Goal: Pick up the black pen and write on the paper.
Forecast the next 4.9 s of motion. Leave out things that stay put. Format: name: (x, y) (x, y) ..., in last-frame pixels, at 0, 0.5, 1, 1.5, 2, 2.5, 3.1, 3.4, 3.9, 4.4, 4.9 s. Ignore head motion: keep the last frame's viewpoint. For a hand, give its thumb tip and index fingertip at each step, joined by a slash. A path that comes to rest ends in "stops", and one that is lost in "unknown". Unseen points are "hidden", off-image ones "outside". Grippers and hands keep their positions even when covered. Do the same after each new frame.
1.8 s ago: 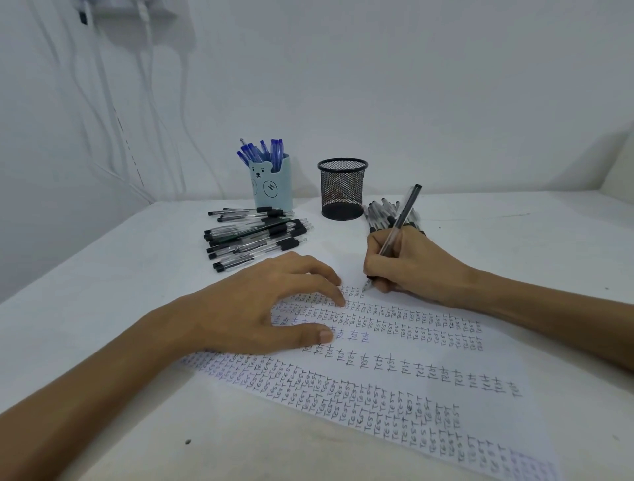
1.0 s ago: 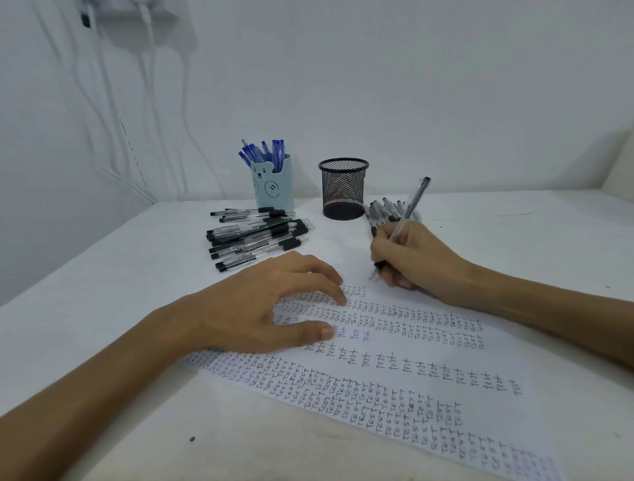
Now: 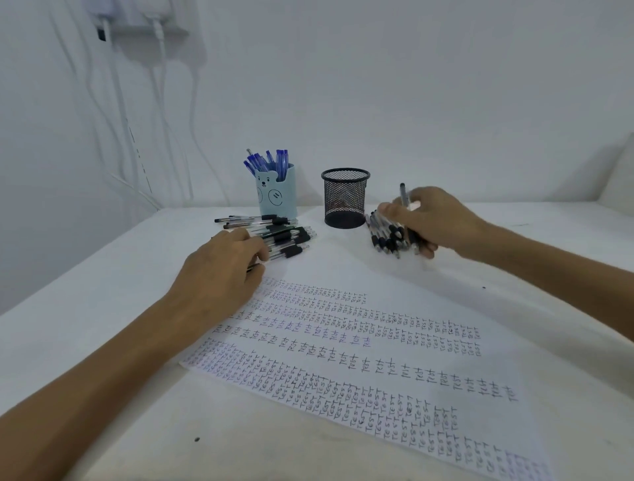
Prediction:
clear pen with black grip: (409, 218) (414, 235) hidden hidden hidden hidden hidden hidden hidden hidden hidden
clear pen with black grip: hidden (263, 252) (279, 233) (324, 239) (381, 229) (397, 241) (395, 246) (394, 245) (395, 242) (396, 242) (410, 229)
left hand: (257, 258)/(265, 252) (260, 254)/(267, 243) (276, 236)/(277, 226) (285, 239)/(286, 227) (335, 336)/(351, 309) (334, 339)/(352, 310) (334, 340)/(352, 311) (334, 340)/(352, 311) (333, 339)/(351, 312) (332, 339)/(350, 312) (321, 299)/(330, 287)
right hand: (381, 205)/(397, 222) (368, 211)/(393, 212) (310, 252)/(299, 219) (294, 255)/(346, 252) (367, 215)/(362, 242) (366, 265)/(370, 276) (370, 280)/(377, 285) (369, 276)/(381, 282) (369, 272)/(381, 282) (370, 273)/(383, 280) (384, 231)/(378, 253)

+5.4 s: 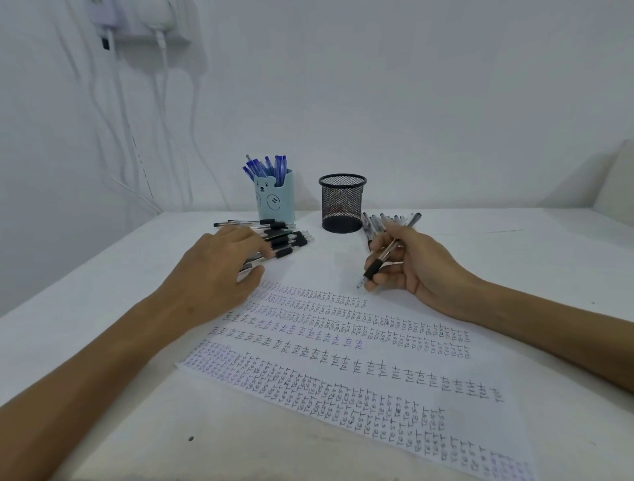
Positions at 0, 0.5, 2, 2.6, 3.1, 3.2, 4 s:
clear pen with black grip: hidden hidden (284, 234) (370, 237) (381, 242) (381, 241) (383, 251)
sheet of paper with handwriting: (356, 363) (356, 363) (356, 363) (356, 364) (341, 359) stops
left hand: (257, 267)/(267, 257) (258, 266)/(263, 260) (282, 238)/(275, 233) (333, 350)/(349, 314) (322, 347)/(338, 311) (322, 347)/(338, 311) (322, 349)/(346, 309)
right hand: (385, 229)/(373, 250) (381, 213)/(370, 240) (290, 252)/(300, 251) (366, 206)/(346, 247) (354, 249)/(352, 262) (353, 256)/(353, 269) (356, 283)/(364, 287)

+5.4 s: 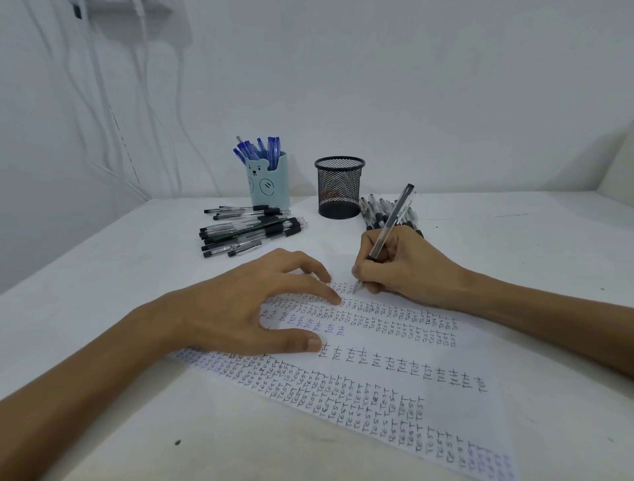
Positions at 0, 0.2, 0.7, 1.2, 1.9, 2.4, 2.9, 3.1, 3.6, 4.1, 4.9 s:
clear pen with black grip: (383, 237) (385, 234) (383, 235) (387, 233) (392, 230) (389, 222) (385, 208) (388, 217) hidden hidden hidden
clear pen with black grip: hidden hidden hidden hidden hidden (263, 242) (272, 241) (274, 236) (280, 226) (343, 206) (396, 234)
left hand: (320, 342)/(345, 300) (320, 343)/(345, 300) (320, 342)/(345, 300) (320, 343)/(345, 300) (288, 271)/(292, 259) (242, 250)/(247, 244) (236, 246)/(248, 239) (239, 237)/(250, 231) (268, 220)/(265, 204) (271, 233)/(281, 215) (323, 325)/(338, 298)
right hand: (353, 270)/(364, 275) (355, 267)/(369, 276) (355, 268)/(367, 275) (357, 264)/(370, 273) (362, 227)/(367, 246) (383, 193)/(367, 226) (367, 196)/(399, 198) (365, 186)/(393, 198) (284, 236)/(289, 229) (302, 192)/(345, 219) (363, 261)/(363, 267)

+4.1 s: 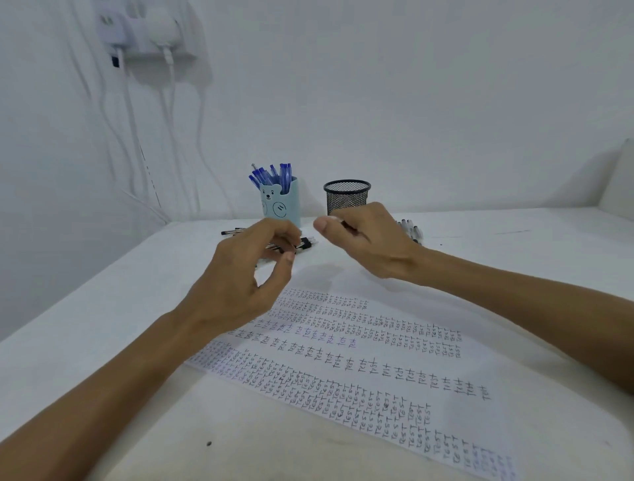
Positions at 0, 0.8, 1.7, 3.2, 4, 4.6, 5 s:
clear pen with black grip: (352, 228) (401, 252) (397, 255) (398, 250) (406, 218) (407, 238) hidden
clear pen with black grip: hidden hidden hidden hidden hidden (264, 259) (298, 248)
left hand: (287, 254)/(296, 237) (336, 338)/(349, 313) (337, 340)/(355, 312) (272, 275)/(280, 263) (250, 270)/(260, 263) (254, 270)/(264, 262) (281, 251)/(284, 238)
right hand: (315, 217)/(354, 240) (371, 278)/(371, 284) (371, 286)/(380, 293) (370, 252)/(369, 266) (379, 213)/(409, 226) (397, 211)/(419, 228) (314, 257)/(307, 232)

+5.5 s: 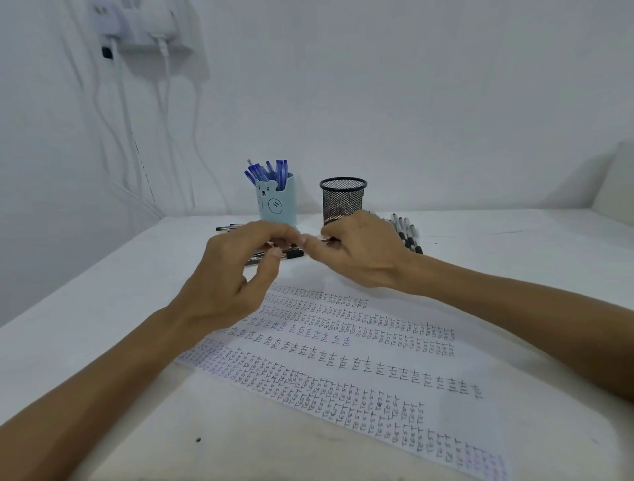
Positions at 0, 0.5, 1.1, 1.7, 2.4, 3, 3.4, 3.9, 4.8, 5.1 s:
clear pen with black grip: (337, 239) (390, 230) (398, 251) (395, 252) (396, 249) (396, 249) (400, 242) (396, 244) (398, 215) (396, 232)
left hand: (276, 246)/(292, 235) (334, 337)/(353, 313) (335, 343)/(354, 314) (336, 343)/(353, 315) (335, 342)/(354, 314) (334, 343)/(353, 314) (321, 307)/(328, 295) (271, 276)/(270, 268) (259, 271)/(270, 266) (259, 271)/(271, 267)
right hand: (299, 236)/(348, 254) (384, 200)/(361, 248) (370, 281)/(375, 288) (367, 287)/(375, 292) (369, 283)/(379, 290) (370, 280)/(379, 288) (372, 244)/(378, 264) (388, 224)/(364, 247) (382, 209)/(402, 208) (388, 217)/(401, 227)

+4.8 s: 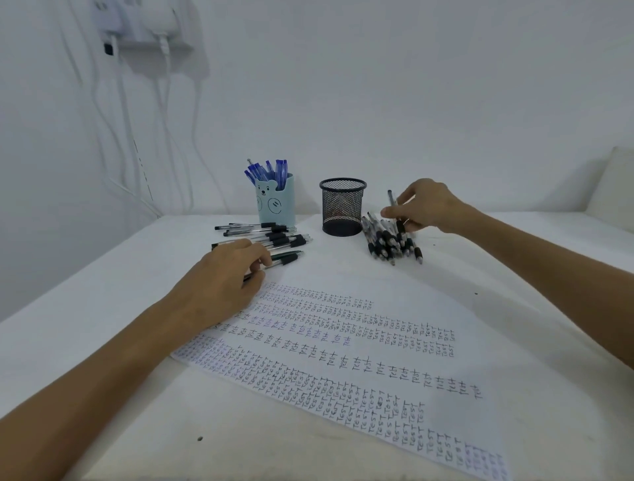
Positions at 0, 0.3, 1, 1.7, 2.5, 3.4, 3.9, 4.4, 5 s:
clear pen with black grip: (397, 216) (395, 233) hidden hidden hidden hidden hidden hidden hidden
clear pen with black grip: (266, 266) (266, 267) (296, 236) (394, 232) (403, 255) (403, 254) (404, 254) (417, 242) (403, 250)
left hand: (259, 270)/(270, 265) (259, 271)/(271, 266) (287, 242)/(282, 237) (335, 340)/(346, 313) (341, 357)/(363, 321) (339, 357)/(363, 321) (339, 357)/(363, 321) (339, 343)/(357, 316) (279, 276)/(276, 268)
right hand: (381, 210)/(401, 210) (387, 218)/(400, 228) (306, 254)/(307, 253) (382, 204)/(363, 249) (374, 287)/(380, 295) (373, 285)/(383, 295) (375, 285)/(384, 295) (383, 262)/(389, 275) (397, 224)/(385, 252)

